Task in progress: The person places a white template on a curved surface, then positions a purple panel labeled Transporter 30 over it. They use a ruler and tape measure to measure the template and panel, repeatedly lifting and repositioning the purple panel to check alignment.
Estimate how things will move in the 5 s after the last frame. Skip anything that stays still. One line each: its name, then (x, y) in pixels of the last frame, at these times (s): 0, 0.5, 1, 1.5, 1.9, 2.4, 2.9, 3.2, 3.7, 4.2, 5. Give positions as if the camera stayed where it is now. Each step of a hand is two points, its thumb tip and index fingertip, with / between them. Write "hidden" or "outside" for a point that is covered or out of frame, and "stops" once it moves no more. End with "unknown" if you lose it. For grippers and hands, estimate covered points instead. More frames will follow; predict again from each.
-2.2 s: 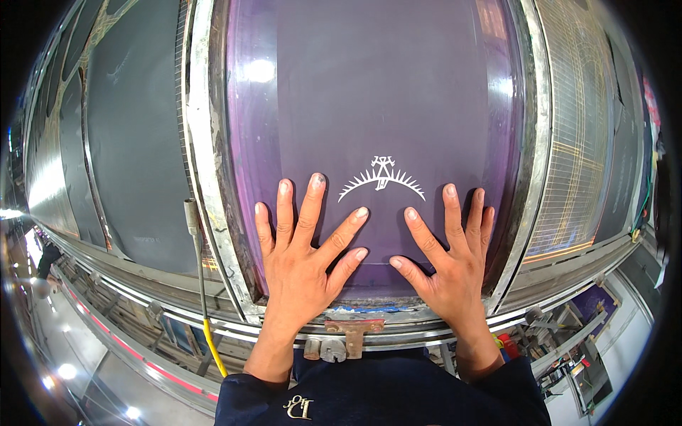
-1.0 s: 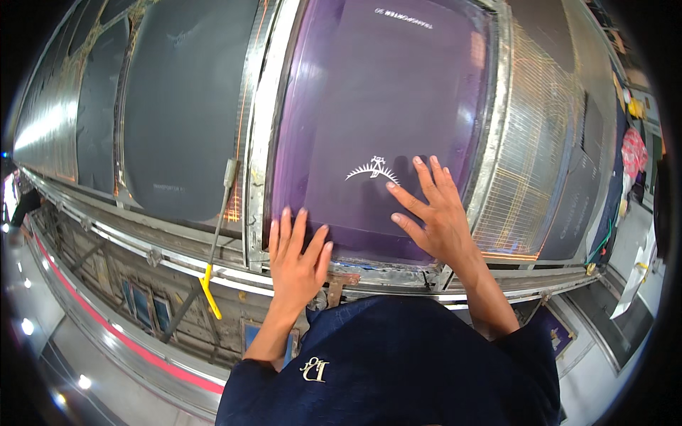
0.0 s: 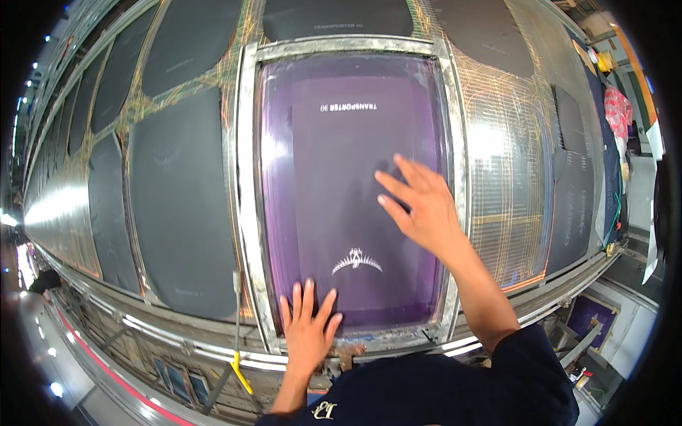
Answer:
yellow-handled T socket wrench: (238, 332) (238, 332) (238, 332) (238, 332) (238, 332) (238, 332) (238, 332) (238, 332) (238, 332) (223, 317) (234, 322)
left hand: (340, 317)/(334, 292) (327, 337)/(322, 322) (327, 341)/(323, 326) (330, 349)/(329, 333) (333, 343)/(330, 328) (327, 345)/(324, 330) (329, 341)/(325, 326) (328, 337)/(326, 321) (308, 316)/(307, 307) (227, 323)/(222, 324) (241, 331)/(241, 332)
right hand: (382, 207)/(379, 178) (360, 157)/(362, 120) (362, 159)/(360, 127) (363, 162)/(365, 131) (361, 164)/(368, 133) (363, 163)/(361, 131) (362, 160)/(360, 128) (363, 161)/(362, 128) (409, 230)/(406, 207) (405, 337)/(400, 331) (440, 330)/(445, 324)

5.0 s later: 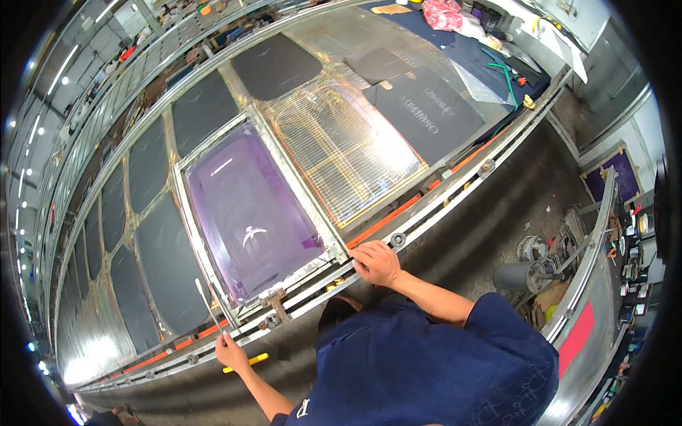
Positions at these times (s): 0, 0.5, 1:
left hand: (225, 331)/(228, 337) (223, 320)/(225, 326) (219, 308)/(217, 308)

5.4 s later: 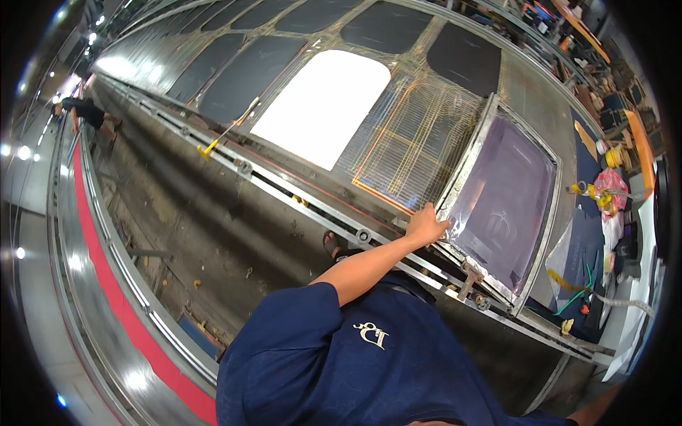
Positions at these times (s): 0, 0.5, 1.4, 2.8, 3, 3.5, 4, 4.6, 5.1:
purple printing screen in metal frame: (503, 197) (504, 183) stops
yellow and white tape measure: hidden (465, 139) (340, 119) (277, 147) (282, 147) stops
left hand: (448, 224)/(428, 213) (440, 158)/(451, 144) (237, 80)/(241, 97) (289, 126)/(287, 131) (295, 127)/(293, 126) (296, 134)/(297, 126) stops

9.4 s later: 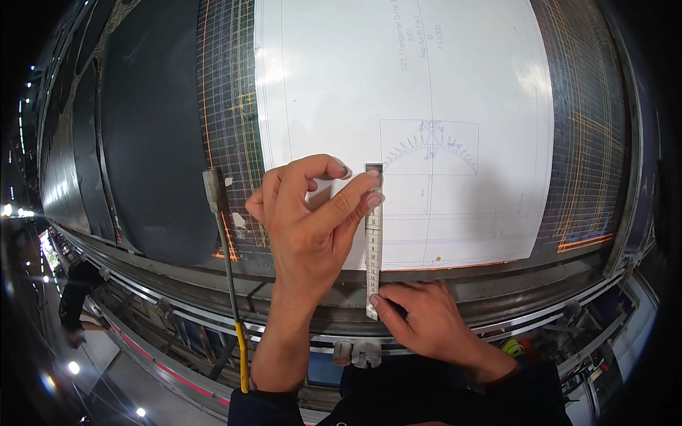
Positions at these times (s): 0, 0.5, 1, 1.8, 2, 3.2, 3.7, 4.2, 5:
yellow and white tape measure: (374, 243) (375, 241) (381, 238) (379, 238) (379, 238) (388, 246) (443, 237) stops
left hand: (376, 202)/(371, 178) (371, 195)/(373, 171) (383, 179)/(380, 159) (380, 178)/(374, 157) (379, 178)/(373, 156) (387, 205)/(381, 174) (448, 204)/(447, 168) (445, 210)/(443, 166) (445, 210)/(443, 167)
right hand: (377, 303)/(382, 304) (379, 297)/(387, 300) (384, 286)/(398, 296) (384, 284)/(399, 296) (385, 285)/(398, 296) (396, 300)/(398, 296) (439, 293)/(442, 293) (442, 296)/(444, 293) (443, 299)/(444, 294)

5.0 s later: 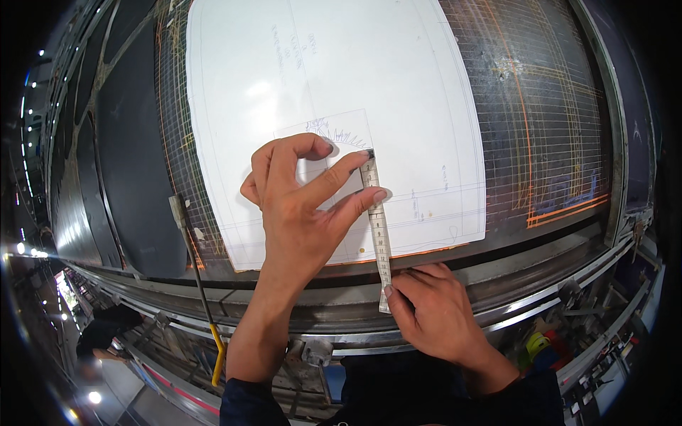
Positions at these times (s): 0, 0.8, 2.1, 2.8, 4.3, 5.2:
left hand: (372, 203)/(355, 161) (377, 189)/(364, 152) (381, 183)/(363, 145) (376, 190)/(362, 158) unknown
right hand: (394, 295)/(395, 290) (397, 282)/(402, 287) stops

